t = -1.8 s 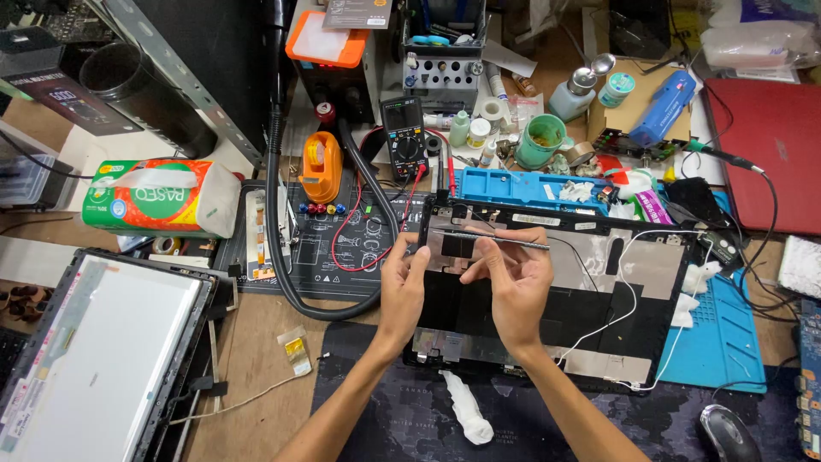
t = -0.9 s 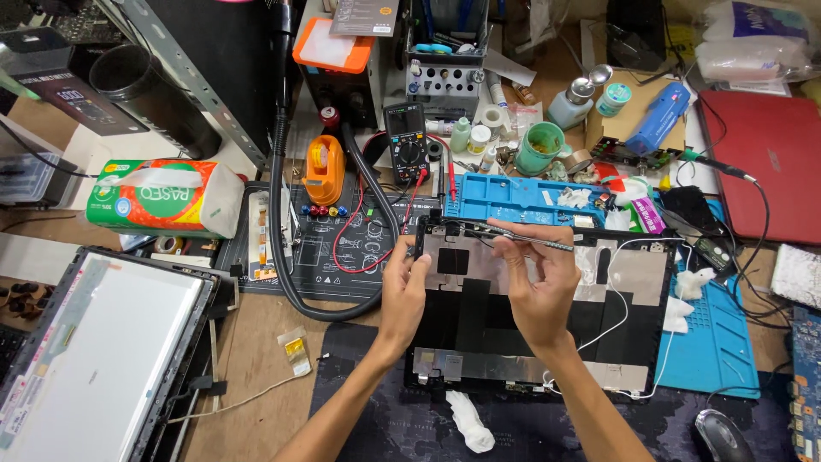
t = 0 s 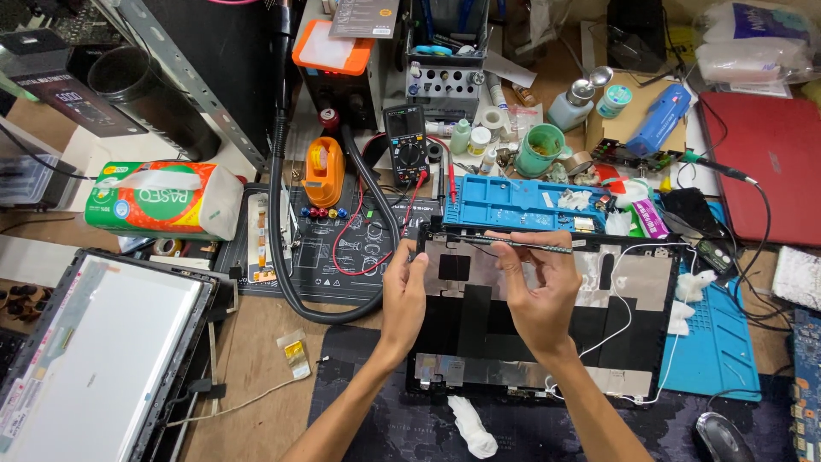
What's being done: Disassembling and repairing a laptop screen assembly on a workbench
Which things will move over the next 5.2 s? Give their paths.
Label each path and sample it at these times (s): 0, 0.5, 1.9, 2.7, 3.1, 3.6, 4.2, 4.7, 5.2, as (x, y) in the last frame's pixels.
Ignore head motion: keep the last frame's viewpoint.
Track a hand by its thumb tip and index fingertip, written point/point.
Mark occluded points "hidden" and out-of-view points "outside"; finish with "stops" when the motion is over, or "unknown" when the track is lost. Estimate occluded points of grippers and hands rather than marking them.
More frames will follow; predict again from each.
black laptop screen back cover with foil lining and wires: (541, 312) (540, 316) (538, 322) (541, 322) (543, 324) (545, 325) stops
metal tweezers: (516, 244) (497, 253) (493, 255) (495, 256) (486, 267) (468, 275) (499, 252) (501, 259) (493, 264)
right hand: (499, 243)/(510, 239) (484, 256)/(496, 250) (478, 261)/(488, 254) (483, 260)/(493, 255) (475, 269)/(487, 265) (455, 281)/(463, 273) (488, 256)/(495, 251) (483, 260)/(495, 255) (478, 260)/(487, 262)

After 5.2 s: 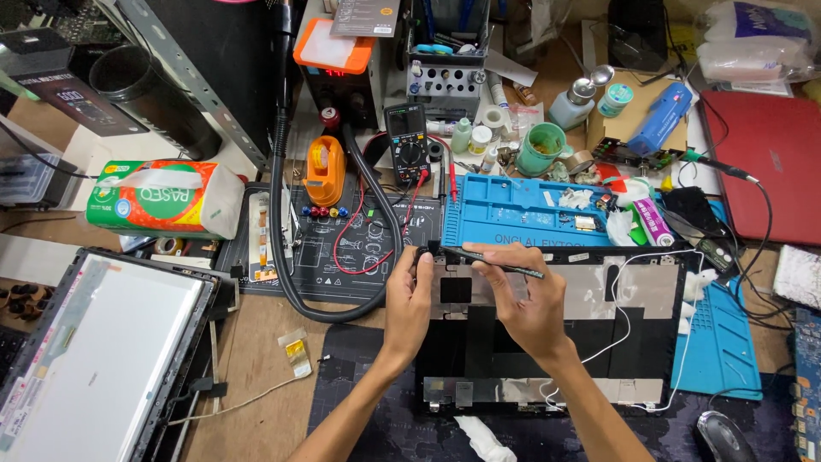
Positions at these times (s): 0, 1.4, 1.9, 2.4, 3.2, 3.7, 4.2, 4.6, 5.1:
black laptop screen back cover with foil lining and wires: (549, 329) (549, 329) (551, 330) (557, 338) (548, 340) (551, 340) (554, 355) stops
metal tweezers: (494, 262) (487, 268) (494, 273) (466, 270) (449, 290) (450, 294) (457, 286) stops
left hand: (424, 256)/(439, 271) (429, 263)/(438, 276) (428, 267)/(433, 280) (435, 270)/(443, 284) (432, 277)/(439, 288) (437, 276)/(446, 289) (444, 284)/(456, 294) stops
right hand: (479, 258)/(487, 260) (475, 266)/(477, 271) (476, 273)/(478, 273) (459, 281)/(461, 270) (448, 279)/(449, 280) (453, 275)/(449, 277) (472, 269)/(466, 267) (471, 277)/(469, 273) (464, 286)/(469, 270)

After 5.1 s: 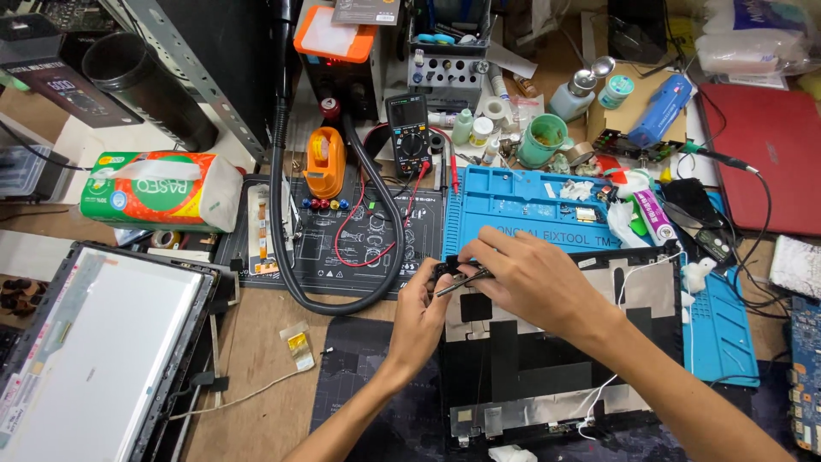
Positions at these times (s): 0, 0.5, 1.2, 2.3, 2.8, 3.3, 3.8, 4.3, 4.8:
black laptop screen back cover with foil lining and wires: (559, 344) (559, 348) (557, 335) (494, 313) (504, 312) (500, 330) (482, 351) (489, 341) (493, 339)
metal tweezers: (462, 282) (462, 270) (495, 244) (638, 245) (614, 222) (480, 183) (406, 223) (489, 187) (533, 201)
left hand: (449, 277)/(460, 281) (445, 276)/(457, 264) (442, 262)/(452, 257) (365, 256)/(371, 254) (369, 320)/(375, 307) (435, 389)/(430, 412) (476, 418)/outside (468, 343)/(450, 384) (456, 214)/(456, 205)
right hand: (468, 276)/(473, 260) (463, 256)/(468, 252) (502, 253)/(499, 244) (626, 248)/(631, 233) (589, 226)/(603, 231) (468, 214)/(493, 203) (413, 254)/(428, 241) (488, 193)/(468, 189) (523, 204)/(530, 193)

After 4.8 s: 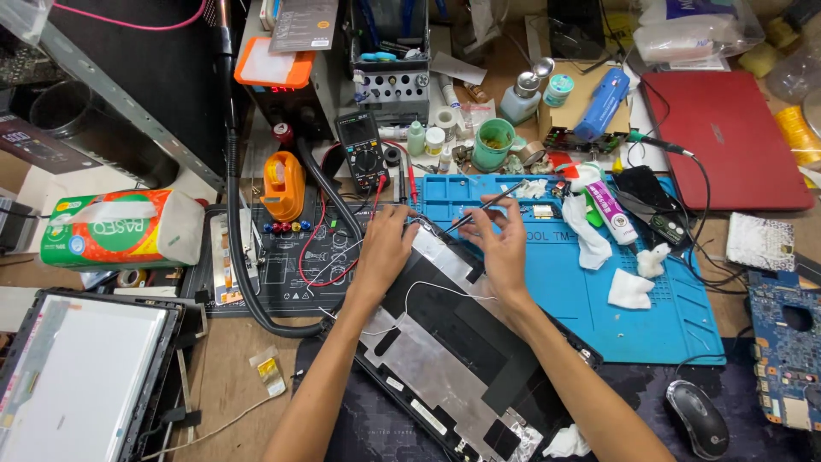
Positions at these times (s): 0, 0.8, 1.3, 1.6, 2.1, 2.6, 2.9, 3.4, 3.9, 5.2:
black laptop screen back cover with foil lining and wires: (459, 346) (462, 344) (462, 343) (463, 345) (463, 342) (461, 339) (474, 350) (451, 366) stops
metal tweezers: (485, 207) (479, 216) (479, 217) (477, 216) (477, 217) (475, 207) (511, 223) (558, 257) (537, 238) (529, 240)
left hand: (416, 225)/(416, 216) (424, 223)/(423, 223) (421, 223)/(417, 224) (424, 228)/(419, 226) (426, 218)/(421, 221) (407, 243)/(401, 241) (449, 234)/(445, 235) (485, 255)/(482, 253) (492, 257)/(493, 256) (479, 261)/(481, 261)
right hand: (475, 210)/(482, 198) (469, 216)/(476, 211) (466, 215)/(474, 211) (466, 216)/(475, 210) (469, 216)/(476, 211) (474, 210)/(466, 230) (507, 229)/(503, 247) (543, 257)/(542, 263) (517, 256)/(520, 253) (515, 256)/(518, 255)

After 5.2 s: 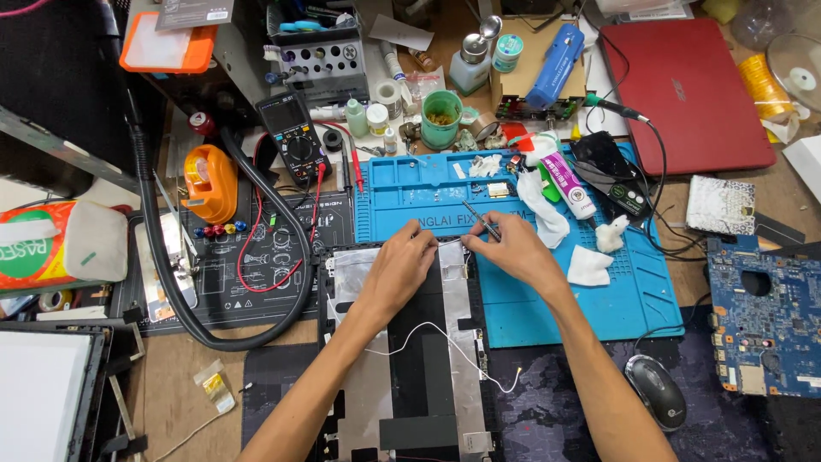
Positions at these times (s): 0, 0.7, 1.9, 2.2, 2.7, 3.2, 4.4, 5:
metal tweezers: (484, 222) (480, 224) (481, 224) (458, 225) (430, 223) (431, 222) (420, 223) (410, 224)
left hand: (433, 249)/(434, 248) (436, 247)/(436, 250) (417, 253)/(417, 255) (399, 253)/(397, 258) (396, 247)/(396, 255) (407, 244)/(402, 250) (378, 247)/(373, 255) (379, 254)/(377, 262)
right hand: (469, 241)/(473, 238) (463, 241)/(474, 237) (460, 244)/(473, 239) (457, 242)/(456, 231) (428, 247)/(428, 240) (419, 248)/(427, 243) (417, 245)/(420, 242) (402, 250)/(409, 245)

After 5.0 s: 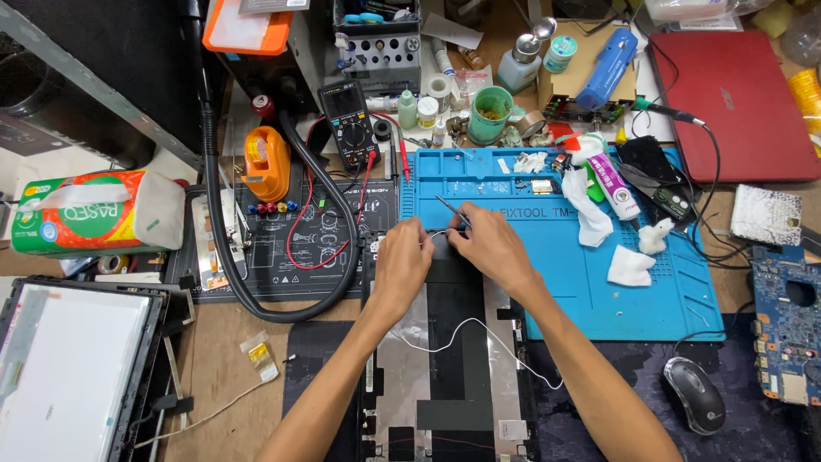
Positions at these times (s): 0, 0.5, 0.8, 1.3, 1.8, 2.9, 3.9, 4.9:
metal tweezers: (455, 212) (438, 210) (435, 211) (438, 212) (431, 212) (406, 211) (408, 210) (379, 231)
left hand: (423, 239)/(421, 246) (407, 238)/(399, 247) (412, 229)/(405, 236) (408, 234)/(401, 241) (397, 232)/(393, 238) (383, 234)/(380, 238) (332, 251)/(325, 242) (363, 245)/(365, 246)
right hand: (447, 236)/(453, 233) (430, 237)/(436, 231) (430, 236)/(434, 231) (431, 234)/(434, 232) (429, 236)/(431, 232) (402, 236)/(412, 233) (400, 236)/(413, 232) (400, 235)/(385, 231)

